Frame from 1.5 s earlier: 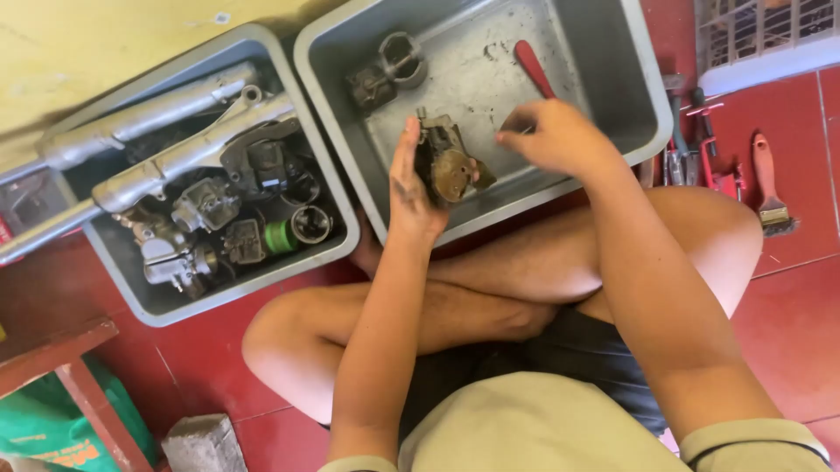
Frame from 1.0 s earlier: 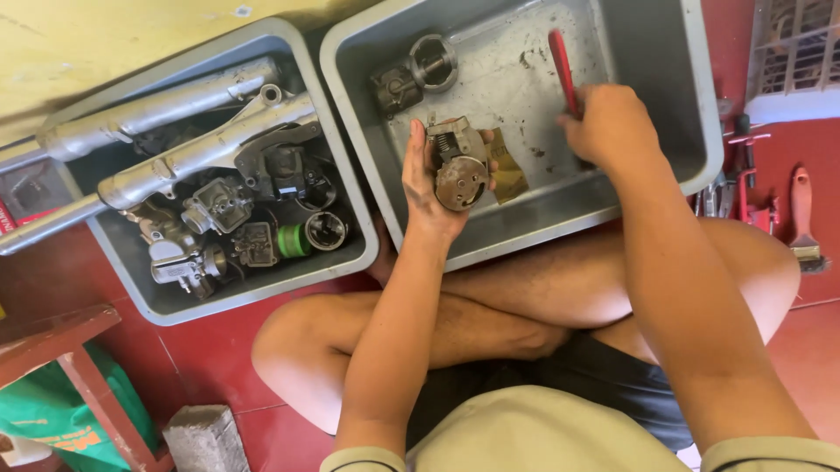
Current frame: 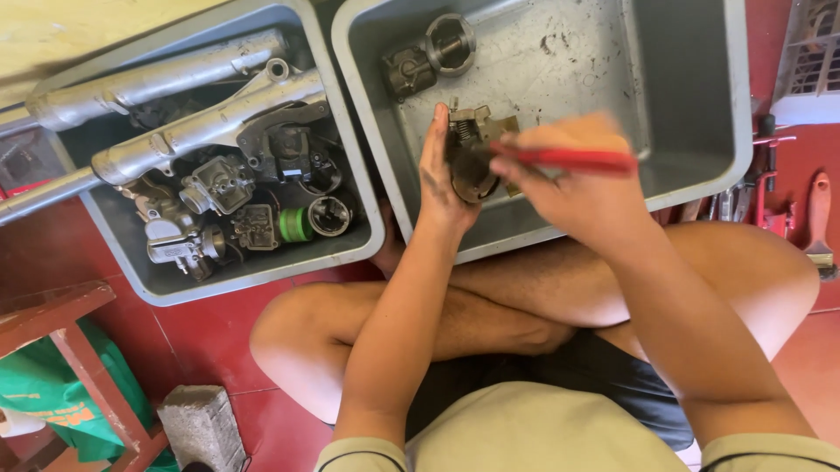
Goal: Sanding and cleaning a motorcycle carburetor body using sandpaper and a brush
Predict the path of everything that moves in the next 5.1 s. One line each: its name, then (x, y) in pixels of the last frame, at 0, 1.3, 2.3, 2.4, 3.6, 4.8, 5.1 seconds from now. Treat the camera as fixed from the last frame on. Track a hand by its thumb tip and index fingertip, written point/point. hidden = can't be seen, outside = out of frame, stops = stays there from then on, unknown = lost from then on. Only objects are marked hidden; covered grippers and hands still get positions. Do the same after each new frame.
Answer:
grimy carburetor body with round plate and spring: (471, 152) (455, 152) (435, 163) (437, 153) (443, 155) (453, 154) (456, 156)
red-handled paintbrush: (546, 159) (580, 96) (583, 67) stops
yellow-backed piece of sandpaper: (503, 134) (503, 134) (504, 127) (524, 148) (464, 209) hidden hidden
left hand: (438, 124)/(449, 104) (409, 123)/(434, 108) (360, 142)/(412, 115) (366, 140)/(414, 118) (434, 138)/(437, 126) (453, 151)/(444, 132) (460, 154)/(444, 131)
right hand: (494, 165)/(515, 159) (543, 117)/(554, 114) (501, 150)/(510, 110) (530, 153)/(518, 98) (460, 227)/(458, 176) (477, 183)/(475, 148) (475, 187)/(475, 151)

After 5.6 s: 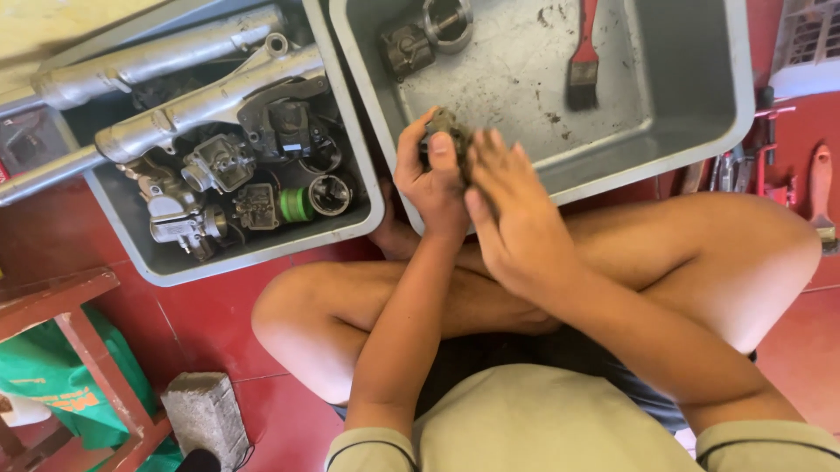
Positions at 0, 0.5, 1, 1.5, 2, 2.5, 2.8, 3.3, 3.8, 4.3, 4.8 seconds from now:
grimy carburetor body with round plate and spring: (449, 135) (449, 133) (450, 141) (445, 142) (453, 143) (447, 146) (453, 147) (455, 141) (456, 140) (463, 139) (469, 153)
yellow-backed piece of sandpaper: hidden hidden hidden hidden hidden (463, 170) (466, 177) (470, 174) (469, 183) (466, 190) (537, 150)
left hand: (444, 136)/(437, 112) (435, 132)/(435, 112) (433, 134)/(439, 117) (427, 137)/(436, 120) (435, 137)/(442, 122) (413, 135)/(437, 122) (416, 131)/(445, 121) (427, 126)/(446, 118) (428, 112)/(453, 115) (438, 106)/(459, 118) (425, 157)/(444, 102)
right hand: (463, 194)/(462, 151) (465, 194)/(465, 154) (471, 190)/(469, 149) (465, 192)/(463, 148) (476, 173)/(479, 138) (464, 192)/(469, 151) (470, 176)/(475, 143) (470, 195)/(470, 151) (462, 203)/(465, 168) (455, 225)/(458, 190) (528, 156)/(520, 125)

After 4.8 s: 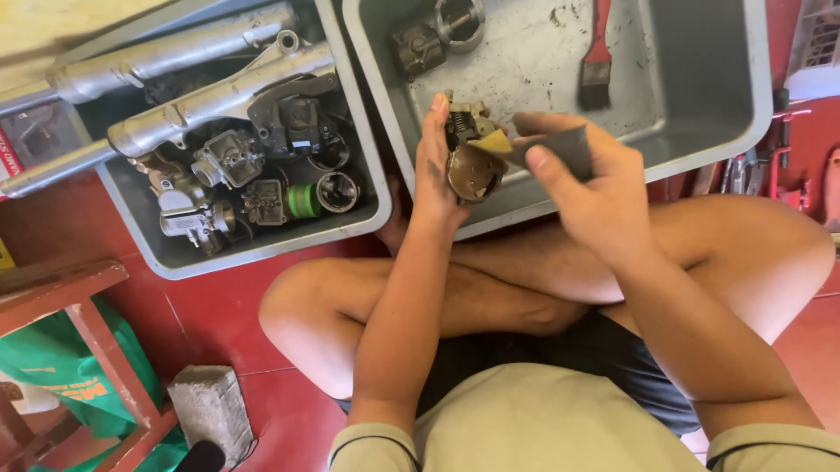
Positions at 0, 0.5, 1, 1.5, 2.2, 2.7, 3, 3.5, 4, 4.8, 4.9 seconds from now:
grimy carburetor body with round plate and spring: (471, 152) (473, 156) (469, 159) (472, 161) (461, 169) (473, 174) (472, 174) (470, 174) (464, 170) (441, 160) (447, 168)
yellow-backed piece of sandpaper: (538, 149) (506, 176) (546, 173) (509, 177) (501, 185) (504, 186) (501, 181) (500, 178) (497, 170) (491, 167) (491, 180)
left hand: (426, 157)/(446, 101) (449, 113)/(477, 115) (439, 105)/(484, 116) (441, 110)/(485, 123) (424, 115)/(470, 131) (440, 125)/(475, 133) (430, 128)/(476, 128) (422, 130)/(473, 123) (404, 137)/(465, 125) (410, 157)/(399, 99) (498, 166)/(396, 125)
right hand: (529, 155)/(521, 124) (501, 228)/(511, 188) (541, 164)/(521, 153) (499, 168)/(521, 178) (490, 187)/(511, 191) (490, 176)/(514, 181) (491, 170)/(515, 176) (489, 167)/(516, 176) (490, 165)/(515, 172) (477, 164)/(502, 173) (482, 181)/(509, 189)

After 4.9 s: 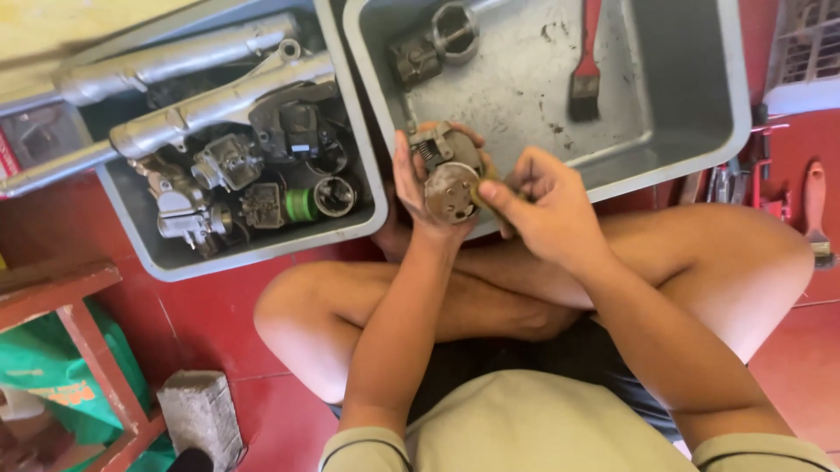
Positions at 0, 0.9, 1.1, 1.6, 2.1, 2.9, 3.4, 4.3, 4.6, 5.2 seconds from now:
grimy carburetor body with round plate and spring: (448, 173) (460, 171) (468, 174) (457, 170) (459, 172) (458, 169) (470, 177) (490, 188) (487, 190) (500, 196)
yellow-backed piece of sandpaper: (491, 186) (500, 177) (502, 169) (504, 183) (512, 167) (513, 178) (523, 181) (522, 186) (526, 190) (527, 193)
left hand: (498, 172)/(398, 129) (408, 140)/(455, 133) (407, 149)/(454, 132) (406, 137)/(443, 128) (411, 136)/(448, 129) (405, 165)/(450, 127) (439, 122)/(479, 136) (472, 129)/(507, 148) (481, 132)/(496, 128) (498, 135)/(519, 138)
right hand: (483, 186)/(509, 195) (488, 166)/(513, 180) (491, 159)/(517, 175) (477, 204)/(507, 161) (501, 176)/(509, 159) (491, 177)/(508, 183) (504, 190)/(526, 181) (508, 200)/(527, 190) stops

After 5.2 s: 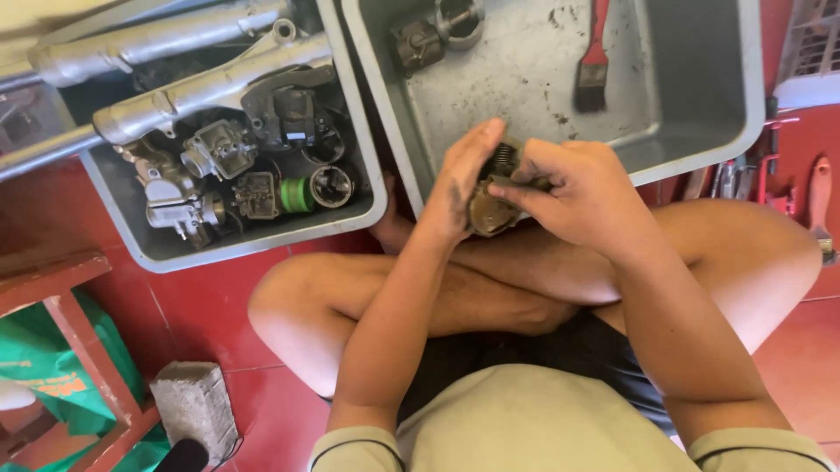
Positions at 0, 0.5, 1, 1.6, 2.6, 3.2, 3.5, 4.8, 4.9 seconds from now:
grimy carburetor body with round plate and spring: (496, 187) (488, 184) (468, 170) (464, 172) (452, 160) stops
yellow-backed piece of sandpaper: (524, 185) (524, 183) (528, 185) (517, 169) (514, 169) (514, 179) (515, 176) (488, 180) (495, 186)
left hand: (494, 125)/(515, 128) (475, 123)/(499, 146) (493, 170)/(442, 123) (483, 159)/(420, 121) (393, 134)/(431, 120) (454, 147)/(425, 127) (427, 144)/(443, 133) (392, 143)/(428, 131) (392, 136)/(429, 129)
right hand: (501, 195)/(527, 184) (501, 193)/(528, 185) (503, 186)/(531, 189) (488, 158)/(513, 169) (487, 152)/(505, 165) (488, 160)/(510, 179) (487, 168)/(516, 180) (473, 169)/(501, 181) (476, 183)/(508, 191)

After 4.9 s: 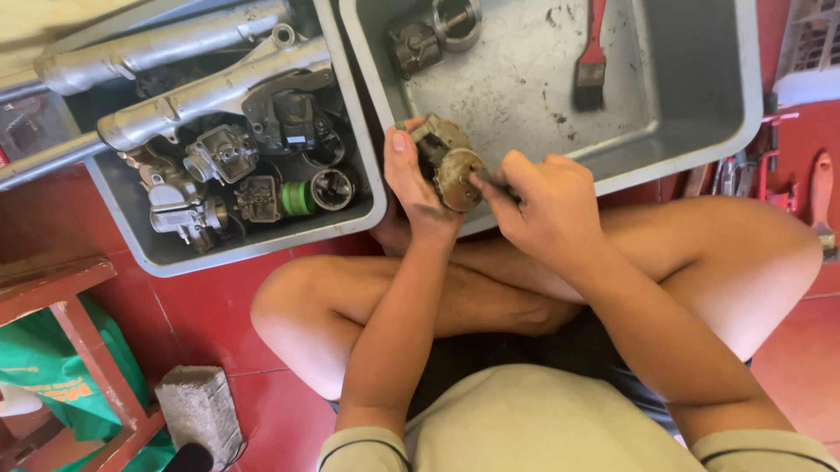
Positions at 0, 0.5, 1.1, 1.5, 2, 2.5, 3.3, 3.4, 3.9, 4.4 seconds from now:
grimy carburetor body with round plate and spring: (448, 161) (439, 167) (440, 166) (444, 163) (441, 165) (437, 172) (473, 169) (466, 162) (461, 159) (479, 163)
yellow-backed piece of sandpaper: (496, 184) (522, 169) (499, 187) (474, 181) (478, 185) (513, 158) (524, 129) (520, 131) (506, 177) (516, 154)
left hand: (392, 134)/(430, 126) (371, 137)/(431, 121) (379, 158)/(417, 127) (387, 145)/(421, 127) (382, 147)/(417, 126) (378, 173)/(401, 140) (444, 129)/(481, 105) (435, 124)/(465, 109) (442, 137)/(464, 105) (448, 128)/(461, 124)
right hand: (478, 181)/(509, 188) (503, 159)/(527, 157) (483, 191)/(501, 183) (481, 181)/(482, 190) (478, 202)/(482, 195) (509, 163)/(507, 136) (486, 164)/(490, 107) (477, 162)/(489, 103) (496, 154)/(508, 158) (499, 139)/(515, 162)

